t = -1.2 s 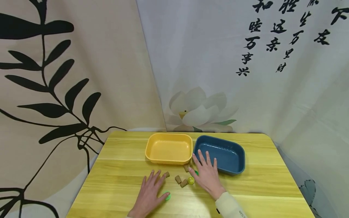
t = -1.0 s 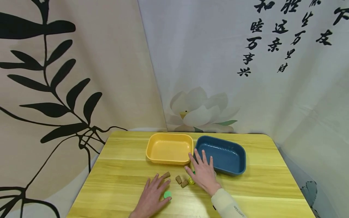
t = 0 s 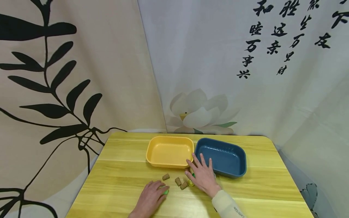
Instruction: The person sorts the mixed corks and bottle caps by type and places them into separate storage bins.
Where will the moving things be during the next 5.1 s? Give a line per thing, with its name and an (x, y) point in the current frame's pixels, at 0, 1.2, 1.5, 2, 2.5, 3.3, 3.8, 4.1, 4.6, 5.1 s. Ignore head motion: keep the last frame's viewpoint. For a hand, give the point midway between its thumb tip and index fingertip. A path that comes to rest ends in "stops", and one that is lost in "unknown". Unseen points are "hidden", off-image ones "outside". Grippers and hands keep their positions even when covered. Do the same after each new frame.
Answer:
light green bottle cap: (166, 192) (168, 156) (168, 156) (172, 156) stops
left hand: (165, 192) (167, 155) (167, 156) (159, 155) (154, 156) (155, 156) unknown

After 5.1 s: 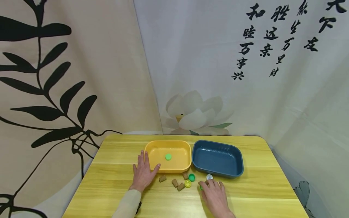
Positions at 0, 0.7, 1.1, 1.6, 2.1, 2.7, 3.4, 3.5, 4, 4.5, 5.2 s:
small green bottle cap: (201, 188) (188, 174) (180, 163) (175, 158) (175, 164) stops
right hand: (197, 188) (183, 173) (175, 163) (170, 158) (173, 158) (182, 170) (182, 187) (182, 189) (180, 190) (181, 191) (185, 199)

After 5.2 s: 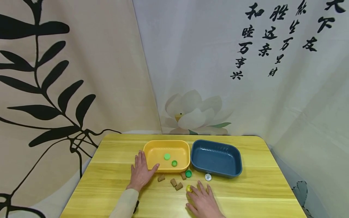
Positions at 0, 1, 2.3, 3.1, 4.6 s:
yellow bottle cap: (189, 189) (188, 190) (188, 163) (179, 156) (184, 162)
right hand: (183, 198) (187, 190) (182, 163) (175, 155) (187, 163)

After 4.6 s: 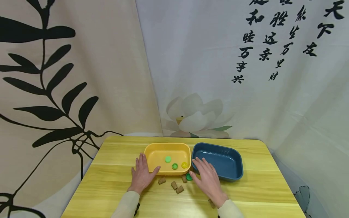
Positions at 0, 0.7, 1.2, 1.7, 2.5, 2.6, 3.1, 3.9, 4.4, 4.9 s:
white bottle cap: (208, 180) (208, 180) (208, 180) (207, 181) (202, 187) (202, 187) (201, 187) (197, 180) (190, 168) (182, 158)
right hand: (188, 166) (198, 180) (201, 185) (198, 188) (197, 186) (197, 186) (198, 187) (192, 179) (184, 167) (177, 157)

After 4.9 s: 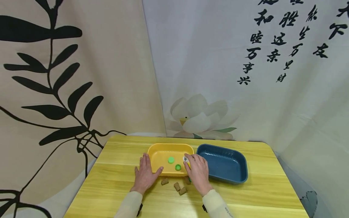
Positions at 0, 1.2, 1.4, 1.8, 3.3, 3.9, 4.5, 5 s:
right hand: (181, 158) (178, 153) (182, 152) (187, 156) (192, 184) (223, 176) (218, 187) (208, 206)

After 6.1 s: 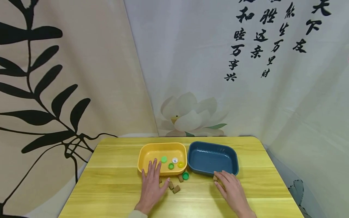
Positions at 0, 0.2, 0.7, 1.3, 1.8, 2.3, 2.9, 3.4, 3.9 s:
brown cork: (215, 178) (215, 170) (208, 158) (204, 161) stops
brown cork: (158, 181) (158, 181) (158, 181) (158, 181) hidden hidden (157, 186) (163, 184) (169, 182)
left hand: (162, 170) (165, 172) (165, 177) (158, 183) (159, 184) (158, 182) (154, 186) (157, 187) (167, 181)
right hand: (211, 178) (211, 169) (205, 158) (208, 156) (229, 161) stops

